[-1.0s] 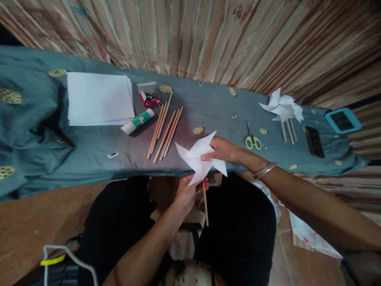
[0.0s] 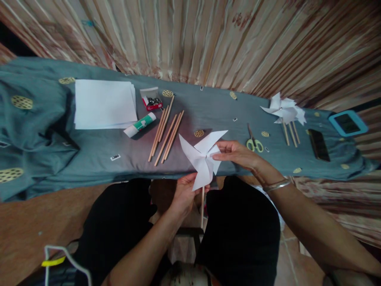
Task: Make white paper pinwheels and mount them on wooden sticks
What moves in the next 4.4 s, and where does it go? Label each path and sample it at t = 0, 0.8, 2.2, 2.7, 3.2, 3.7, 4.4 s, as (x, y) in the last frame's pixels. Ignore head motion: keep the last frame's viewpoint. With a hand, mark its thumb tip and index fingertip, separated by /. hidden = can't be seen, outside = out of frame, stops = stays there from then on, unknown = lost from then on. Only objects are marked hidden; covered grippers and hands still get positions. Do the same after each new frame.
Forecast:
white paper pinwheel: (205, 156) (197, 104) (220, 110) (221, 107) (218, 105) (218, 113) (223, 111)
wooden stick: (203, 182) (206, 148) (206, 143) (206, 142) (206, 139) (206, 144) (207, 144)
silver thumbtack: (206, 156) (201, 102) (221, 109) (220, 108) (219, 105) (221, 111) (224, 110)
right hand: (211, 159)/(207, 153) (225, 137)/(219, 138) (238, 123)/(238, 116) (225, 130)/(223, 121) (234, 128)/(227, 121) (264, 120)/(261, 116) (255, 121)/(251, 123)

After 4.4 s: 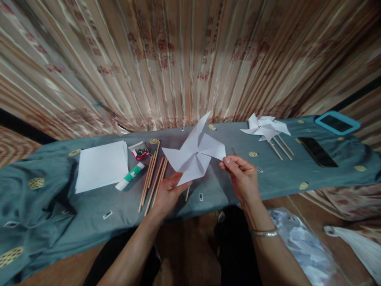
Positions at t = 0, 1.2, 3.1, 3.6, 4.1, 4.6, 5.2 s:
white paper pinwheel: (197, 153) (193, 158) (195, 174) (195, 174) (195, 174) (195, 174) (198, 171)
wooden stick: (189, 186) (179, 177) (158, 168) (157, 179) (152, 191) (167, 173) (169, 175)
silver thumbtack: (198, 152) hidden hidden hidden hidden hidden (210, 170)
left hand: (193, 183)/(193, 177) (183, 179)/(182, 177) (161, 185)/(159, 175) (158, 189)/(157, 178) (158, 179)/(159, 172) (166, 176)/(170, 171) (195, 180)/(196, 180)
right hand: (223, 159)/(223, 159) (207, 175)/(208, 178) unknown

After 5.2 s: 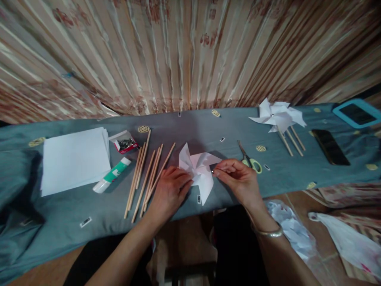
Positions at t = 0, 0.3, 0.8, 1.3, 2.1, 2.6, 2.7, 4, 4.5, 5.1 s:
silver thumbtack: (213, 172) (206, 171) (197, 171) (195, 171) (194, 171) (194, 171) (193, 170) (199, 169) stops
left hand: (192, 181)/(194, 181) (191, 177)/(190, 179) (190, 176)/(187, 181) (190, 175)/(187, 180) (191, 175)/(188, 181) (189, 172)/(184, 174) (188, 170)/(183, 161) unknown
right hand: (214, 172)/(218, 169) (208, 171)/(209, 170) (202, 173)/(199, 171) (200, 172)/(197, 171) (198, 172)/(196, 171) (196, 171)/(196, 169) (197, 171)/(195, 169) (202, 171)/(200, 171) (204, 175)/(201, 172) (202, 172)/(207, 161)

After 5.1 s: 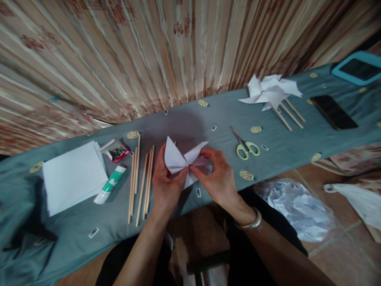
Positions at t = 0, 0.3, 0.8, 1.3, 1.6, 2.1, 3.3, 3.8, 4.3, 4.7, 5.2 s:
white paper pinwheel: (188, 165) (189, 166) (190, 171) (184, 175) (189, 169) (203, 157) (193, 179) (199, 196) (202, 196) (199, 203) (199, 197)
wooden stick: (175, 144) (175, 144) (175, 144) (175, 144) (175, 144) (172, 164) (189, 158) (201, 182) (202, 186) (202, 186) hidden
silver thumbtack: (189, 166) (189, 166) (190, 171) (184, 176) (190, 169) (204, 157) hidden hidden hidden hidden hidden
left hand: (189, 167)/(167, 143) (188, 165)/(171, 147) (189, 171)/(179, 157) (184, 175)/(171, 153) (161, 170)/(155, 153) (172, 167)/(173, 159) (187, 170)/(188, 173) (193, 196)/(192, 198) (187, 196)/(184, 201) (194, 199)/(191, 204) unknown
right hand: (194, 166)/(197, 154) (194, 168)/(202, 146) (192, 176)/(194, 163) (184, 177)/(188, 164) (189, 170)/(191, 163) (202, 158)/(206, 153) (197, 179)/(197, 170) (217, 195)/(214, 172) (218, 195)/(214, 175) (219, 198)/(213, 179) (215, 194)/(213, 172)

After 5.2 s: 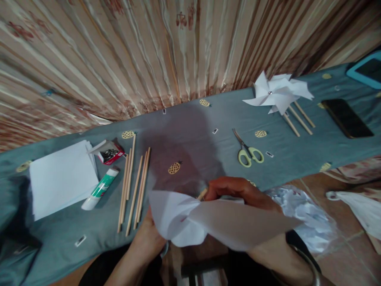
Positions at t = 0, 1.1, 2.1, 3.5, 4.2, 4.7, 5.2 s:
white paper pinwheel: (193, 218) (182, 220) (178, 214) stops
wooden stick: hidden outside (181, 270) (179, 273) (182, 274) (182, 269) (181, 268)
right hand: (212, 214)/(211, 189) (183, 219)/(183, 204) (184, 213)/(179, 206) (182, 216)/(179, 208) (182, 216)/(181, 207) (183, 214)/(181, 207) (183, 213)/(182, 206)

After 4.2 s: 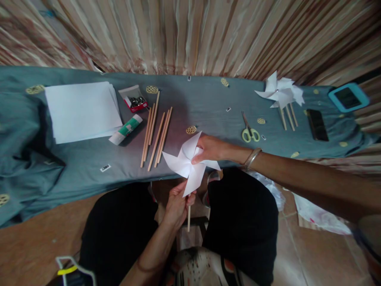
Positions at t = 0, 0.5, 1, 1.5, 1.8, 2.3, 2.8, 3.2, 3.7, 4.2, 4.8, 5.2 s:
white paper pinwheel: (190, 162) (192, 162) (191, 163) (194, 158) (203, 137) (206, 87) (202, 88) (205, 87) (221, 101) (217, 103) (216, 100) (209, 92)
wooden stick: (189, 200) (189, 198) (188, 197) (189, 199) (193, 185) (200, 133) (197, 124) (197, 123) (204, 130) (201, 133) (198, 136) (201, 132)
silver thumbtack: hidden hidden hidden hidden (202, 137) (206, 87) (202, 88) (205, 87) (220, 103) (216, 105) (214, 102) (209, 92)
left hand: (197, 185)/(196, 189) (196, 182)/(197, 188) (195, 179)/(198, 187) (197, 181)/(197, 187) (204, 164)/(202, 176) (209, 115)/(206, 117) (203, 118)/(203, 116) (198, 125)/(199, 123) (206, 132)/(206, 131) (204, 132)/(202, 128) (199, 130)/(200, 125) (201, 128)/(201, 124)
right hand: (193, 164)/(191, 159) (194, 163)/(192, 159) (194, 163)/(192, 159) (195, 161)/(189, 153) (215, 125)/(201, 118) (213, 133)/(207, 136) (188, 140)/(186, 143) (208, 130)/(205, 132) (248, 100)/(244, 96) (232, 112)/(225, 123) (223, 127)/(215, 126) (206, 139)/(201, 138)

